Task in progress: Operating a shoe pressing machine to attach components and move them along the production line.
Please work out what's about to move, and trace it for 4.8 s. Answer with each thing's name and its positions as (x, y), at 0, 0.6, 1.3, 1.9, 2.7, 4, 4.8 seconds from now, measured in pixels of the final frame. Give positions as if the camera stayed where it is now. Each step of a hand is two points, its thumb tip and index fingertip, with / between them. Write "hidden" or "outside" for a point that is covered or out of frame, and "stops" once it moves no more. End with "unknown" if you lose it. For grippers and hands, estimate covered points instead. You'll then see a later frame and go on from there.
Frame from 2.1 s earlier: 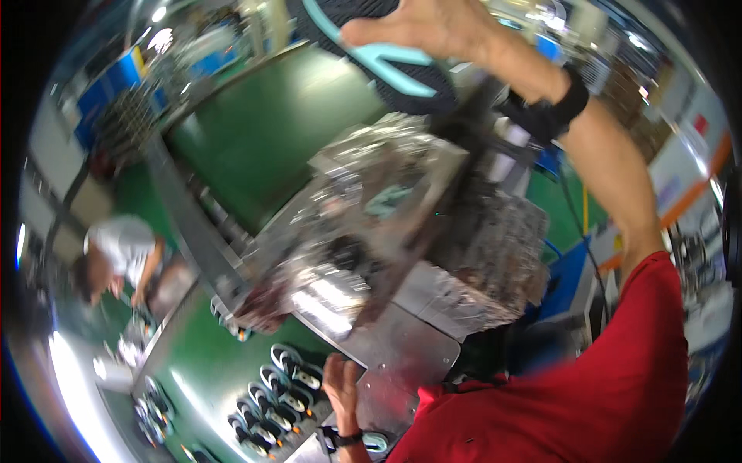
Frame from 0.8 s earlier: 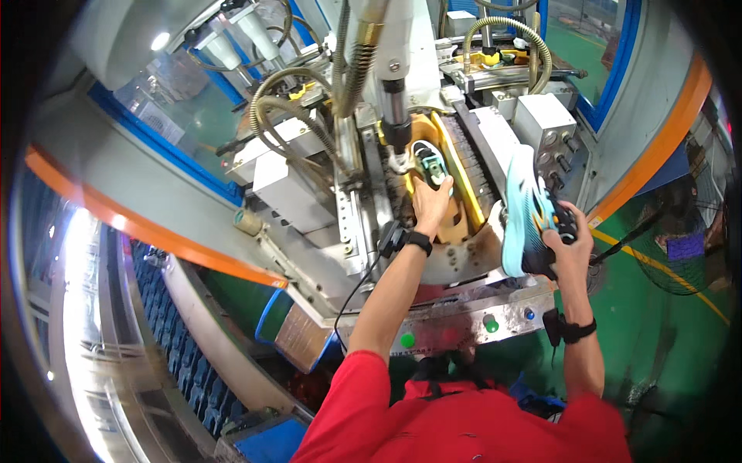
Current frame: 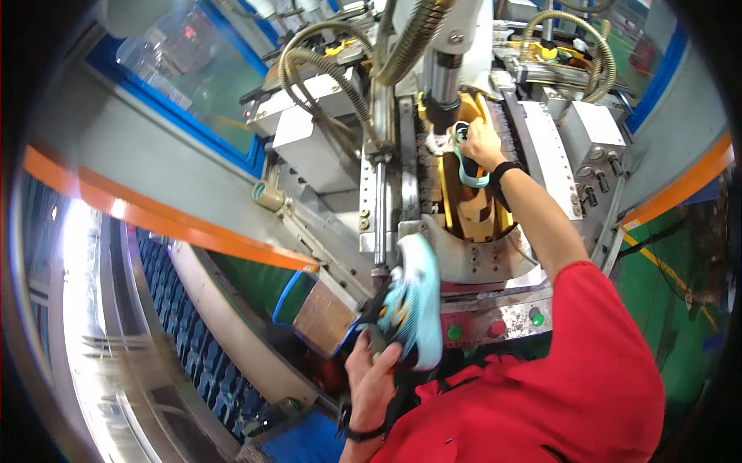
black and turquoise sneaker: (468, 154) (467, 198) (467, 198) hidden hidden hidden hidden
black and turquoise sneaker: (406, 303) (381, 430) outside outside outside stops
black and turquoise sneaker: hidden hidden hidden hidden outside (579, 252) (480, 153)
black and turquoise sneaker: hidden hidden hidden hidden hidden (490, 166) (443, 269)
left hand: (395, 346)/(381, 320) (392, 435)/(385, 427) outside outside outside (487, 209)/(469, 202) (431, 301)/(425, 283)
right hand: (466, 139)/(474, 132) (431, 312)/(429, 310) (260, 421)/(250, 423) unknown

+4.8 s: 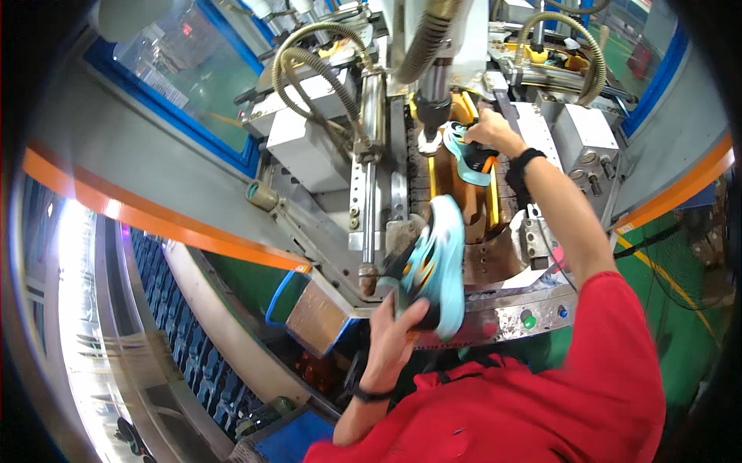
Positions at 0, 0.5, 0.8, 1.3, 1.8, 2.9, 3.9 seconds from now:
black and turquoise sneaker: (471, 153) (447, 182) (447, 182) (447, 182) hidden hidden hidden
black and turquoise sneaker: (431, 269) (345, 423) (384, 449) outside outside hidden hidden
black and turquoise sneaker: hidden hidden hidden outside outside hidden (594, 214)
left hand: (420, 301)/(414, 283) (365, 434)/(359, 426) (394, 450)/(393, 442) outside outside outside (519, 163)/(487, 161)
right hand: (469, 140)/(480, 129) (426, 235)/(423, 224) (423, 307)/(423, 304) (255, 401)/(250, 393) outside unknown

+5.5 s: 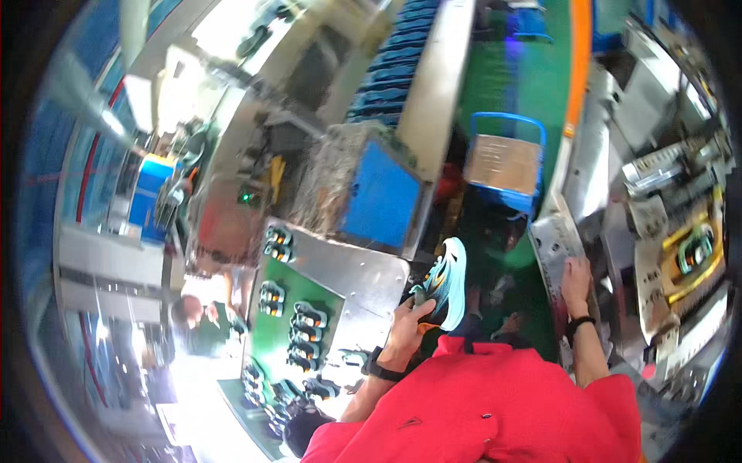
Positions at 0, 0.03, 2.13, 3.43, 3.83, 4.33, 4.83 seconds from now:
black and turquoise sneaker: (442, 286) (435, 287) hidden hidden hidden hidden (308, 323)
black and turquoise sneaker: hidden hidden (246, 193) (690, 380) (698, 256) (695, 244) (695, 244)
black and turquoise sneaker: hidden hidden hidden (702, 244) (663, 243) (512, 228) (419, 285)
left hand: (433, 301)/(435, 292) (425, 302)/(428, 294) (276, 189)/(315, 175) (689, 260)/(688, 248) (611, 254)/(613, 238) (485, 253)/(484, 245) (418, 300)/(421, 296)
right hand: (567, 264)/(566, 261) (568, 263)/(568, 260) (306, 161)/(267, 139) unknown

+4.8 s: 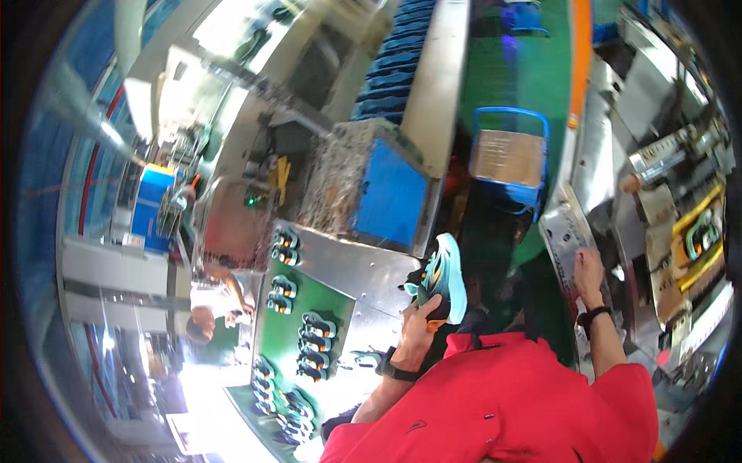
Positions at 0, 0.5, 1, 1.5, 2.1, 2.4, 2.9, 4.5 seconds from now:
black and turquoise sneaker: hidden hidden hidden hidden hidden hidden (719, 290) (585, 213)
black and turquoise sneaker: (439, 281) (351, 304) (330, 303) (332, 306) (327, 317) stops
black and turquoise sneaker: hidden hidden hidden (198, 170) (239, 159) (517, 185) (695, 358) (700, 237)
left hand: (437, 297)/(439, 293) (349, 306)/(348, 307) (340, 301)/(332, 312) (343, 315)/(336, 326) (319, 255)/(312, 189) (503, 214)/(528, 190) (698, 296)/(689, 291) (523, 210)/(526, 210)
right hand: (582, 254)/(582, 252) (351, 89)/(338, 79) (192, 172)/(186, 163) (187, 199)/(175, 186) (261, 183)/(212, 142) (523, 211)/(589, 141) unknown

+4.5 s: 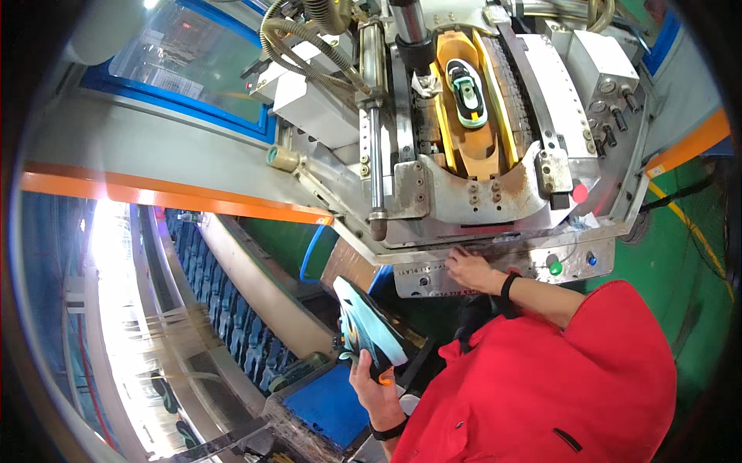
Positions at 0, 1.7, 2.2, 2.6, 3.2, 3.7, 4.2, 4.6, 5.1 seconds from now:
black and turquoise sneaker: (366, 330) (415, 450) outside outside outside stops
black and turquoise sneaker: hidden hidden hidden hidden hidden (470, 96) (470, 96) (462, 86) (454, 189)
black and turquoise sneaker: hidden hidden hidden hidden outside (280, 454) (523, 216) (614, 158) (490, 85)
left hand: (360, 352)/(364, 345) (420, 437)/(422, 435) outside/(399, 462) (381, 461)/outside (392, 443)/(388, 438) outside/(273, 445) (481, 232)/(461, 202) (482, 101)/(442, 94) (445, 215)/(443, 203)

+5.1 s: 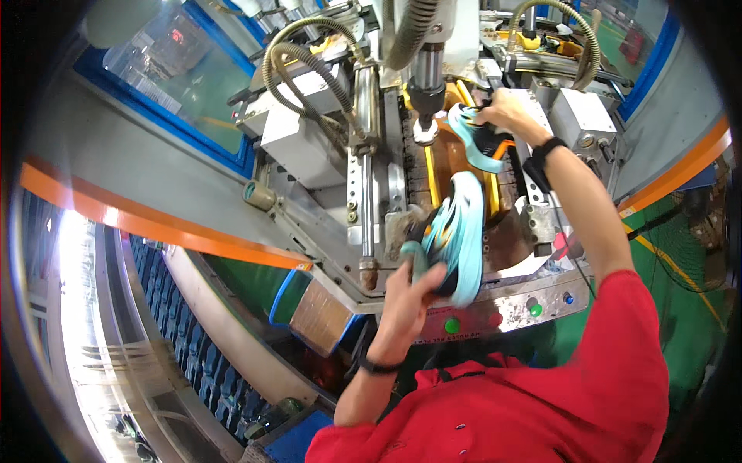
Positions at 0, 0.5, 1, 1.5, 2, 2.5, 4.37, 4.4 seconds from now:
black and turquoise sneaker: (450, 241) (342, 417) (403, 452) outside outside outside hidden hidden
black and turquoise sneaker: (479, 137) (442, 148) (442, 148) hidden hidden hidden hidden hidden
left hand: (441, 266)/(436, 254) (361, 434)/(352, 428) (411, 453)/(411, 448) outside outside outside (478, 145)/(444, 142) (473, 145)/(442, 142)
right hand: (484, 117)/(499, 109) (433, 166)/(435, 150) (426, 301)/(423, 300) (214, 437)/(204, 435) unknown

